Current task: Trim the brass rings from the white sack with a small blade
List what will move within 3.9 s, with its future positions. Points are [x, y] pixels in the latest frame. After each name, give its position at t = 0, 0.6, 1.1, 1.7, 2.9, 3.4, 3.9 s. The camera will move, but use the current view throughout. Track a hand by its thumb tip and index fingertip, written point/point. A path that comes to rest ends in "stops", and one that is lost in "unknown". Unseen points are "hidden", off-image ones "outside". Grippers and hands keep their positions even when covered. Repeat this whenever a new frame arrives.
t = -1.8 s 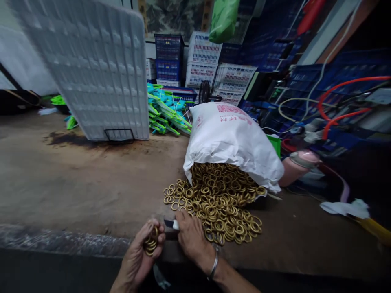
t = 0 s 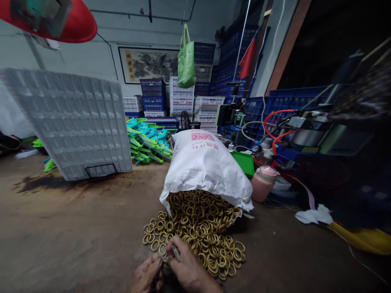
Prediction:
small blade with white handle: [176, 252] [181, 251] [178, 261] [176, 286] [198, 291] [201, 286] [204, 268]
handful of brass rings: [155, 283] [159, 287] outside outside hidden hidden hidden
brass ring: [164, 253] [167, 258] [165, 272] [163, 282] hidden hidden hidden
left hand: [164, 256]/[162, 268] [166, 258]/[165, 269] [162, 273]/[166, 283] [164, 277]/outside unknown
right hand: [174, 259]/[169, 252] [170, 253]/[171, 263] [167, 262]/[167, 274] outside/[170, 288] outside/[195, 284] [207, 291]/[195, 278] [190, 265]/[191, 272]

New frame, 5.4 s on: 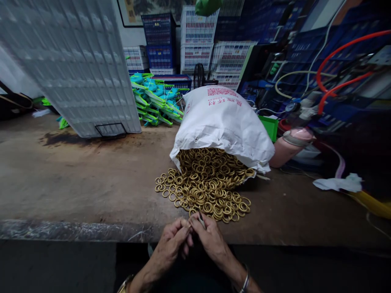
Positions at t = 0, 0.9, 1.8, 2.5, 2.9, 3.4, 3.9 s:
small blade with white handle: [202, 221] [197, 223] [192, 218] [200, 217] [198, 215] [195, 215] [189, 225]
brass ring: [190, 223] [184, 232] [168, 235] hidden hidden hidden hidden
brass ring: hidden hidden hidden [189, 214] [183, 214] [184, 221] [179, 220]
left hand: [190, 224]/[191, 235] [184, 229]/[186, 239] [172, 217]/[173, 225] [176, 214]/[177, 211] [182, 216]/[183, 220] [182, 218]/[183, 229] [181, 219]/[180, 228]
right hand: [191, 217]/[191, 227] [202, 226]/[193, 222] [202, 224]/[192, 210] [193, 213]/[189, 212] [186, 213]/[187, 223] [185, 213]/[186, 224] [194, 230]/[185, 226]

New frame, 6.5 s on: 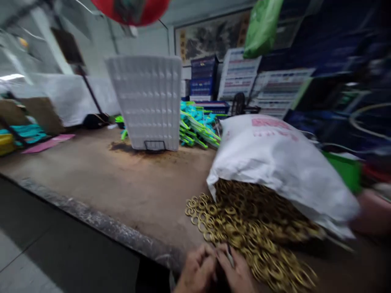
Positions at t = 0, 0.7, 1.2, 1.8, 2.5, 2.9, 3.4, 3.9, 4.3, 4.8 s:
small blade with white handle: [230, 257] [230, 271] [218, 270] [215, 268] [207, 239] [220, 250] [220, 250] [210, 258] [209, 254] [197, 232]
brass ring: hidden hidden hidden hidden hidden [208, 247] [208, 249] [202, 249] [201, 252] [187, 252]
left hand: [216, 255]/[215, 273] [211, 258]/[208, 267] [210, 259]/[207, 269] [209, 265]/[206, 280] [192, 247]/[194, 251] [202, 244]/[202, 245] [207, 248]/[206, 261] [205, 245]/[202, 257] [203, 252]/[200, 266] [189, 246]/[191, 256]
right hand: [215, 249]/[215, 261] [220, 262]/[215, 266] [222, 277]/[211, 274] [223, 280]/[212, 269] [216, 249]/[210, 231] [214, 248]/[211, 245] [209, 243]/[213, 254] [217, 267]/[207, 259] [218, 267]/[208, 255] [206, 238]/[202, 223]

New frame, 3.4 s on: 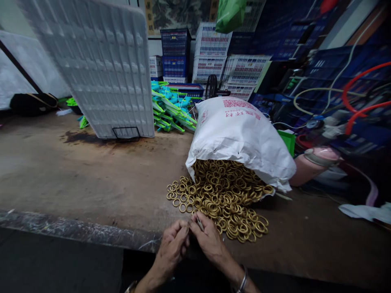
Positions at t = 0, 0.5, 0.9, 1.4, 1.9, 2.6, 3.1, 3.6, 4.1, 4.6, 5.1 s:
small blade with white handle: [200, 223] [192, 232] [190, 229] [179, 212] [182, 211] [196, 222] [196, 219] [190, 234] [190, 225] [174, 205] [183, 210]
handful of brass rings: hidden hidden hidden [163, 253] [164, 246] hidden hidden hidden hidden [160, 249] [160, 240]
brass ring: [189, 225] [183, 228] [182, 230] [169, 234] hidden hidden hidden hidden hidden hidden hidden
brass ring: hidden hidden hidden hidden hidden [183, 224] [184, 228] [182, 229] [185, 239] hidden hidden
left hand: [189, 225]/[188, 236] [186, 223]/[184, 234] [184, 230]/[183, 242] [171, 229]/[174, 237] [171, 227]/[170, 231] [181, 223]/[181, 232] [185, 226]/[186, 235] [184, 227]/[181, 238] [181, 236]/[179, 247] [166, 230]/[168, 230] [166, 221]/[164, 228]
right hand: [190, 220]/[193, 228] [198, 237]/[189, 233] [199, 237]/[190, 229] [187, 216]/[183, 203] [188, 214]/[186, 208] [184, 221]/[187, 225] [186, 219]/[188, 227] [195, 239]/[186, 236] [197, 233]/[188, 226] [179, 207]/[176, 200] [184, 212]/[180, 210]

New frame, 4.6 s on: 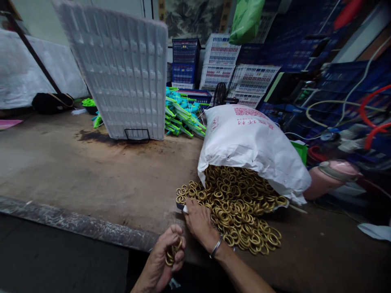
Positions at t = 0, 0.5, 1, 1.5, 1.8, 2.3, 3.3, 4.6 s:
small blade with white handle: [183, 208] [193, 214] [204, 224] [209, 229] [199, 237] [192, 234] [194, 206] [208, 227]
handful of brass rings: [173, 252] [172, 243] hidden hidden hidden hidden [171, 243] hidden
brass ring: hidden [188, 216] [193, 228] [197, 231] [192, 231] [187, 236] hidden hidden
brass ring: hidden hidden hidden hidden hidden hidden [195, 216] [195, 231]
left hand: [179, 233]/[180, 233] [179, 224]/[176, 231] [194, 228]/[191, 236] [196, 227]/[192, 237] [194, 227]/[191, 238] [188, 236]/[184, 247] [175, 227]/[176, 231] [194, 229]/[193, 240]
right hand: [189, 211]/[186, 204] [194, 217]/[190, 214] [196, 221]/[198, 229] [203, 228]/[199, 232] [206, 245]/[196, 238] [204, 242]/[194, 231] [200, 210]/[195, 206] [200, 224]/[199, 231]

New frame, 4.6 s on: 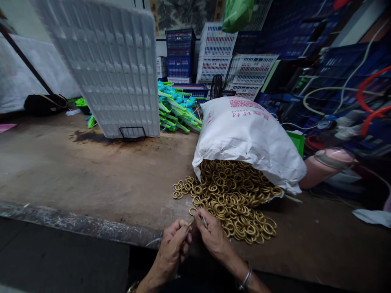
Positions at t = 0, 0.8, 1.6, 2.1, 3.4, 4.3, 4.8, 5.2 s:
small blade with white handle: [203, 221] [194, 219] [194, 216] [199, 220] [193, 228] [186, 217] [175, 196] [177, 195]
handful of brass rings: hidden [175, 245] [171, 240] [178, 230] [176, 231] [169, 241] [164, 247] [165, 240]
brass ring: [190, 225] [181, 229] hidden hidden hidden hidden hidden hidden
brass ring: hidden hidden hidden [188, 221] [185, 224] [184, 235] [172, 229] [172, 230]
left hand: [188, 223]/[188, 234] [179, 226]/[182, 238] [177, 221]/[177, 227] [191, 220]/[189, 229] [189, 221]/[185, 233] [181, 232]/[181, 242] [171, 225]/[171, 228] [172, 225]/[174, 221]
right hand: [195, 218]/[195, 225] [204, 223]/[195, 216] [198, 218]/[192, 213] [192, 216]/[191, 222] [200, 234]/[189, 229] [194, 223]/[186, 217] [180, 199]/[177, 193] [182, 198]/[180, 194]

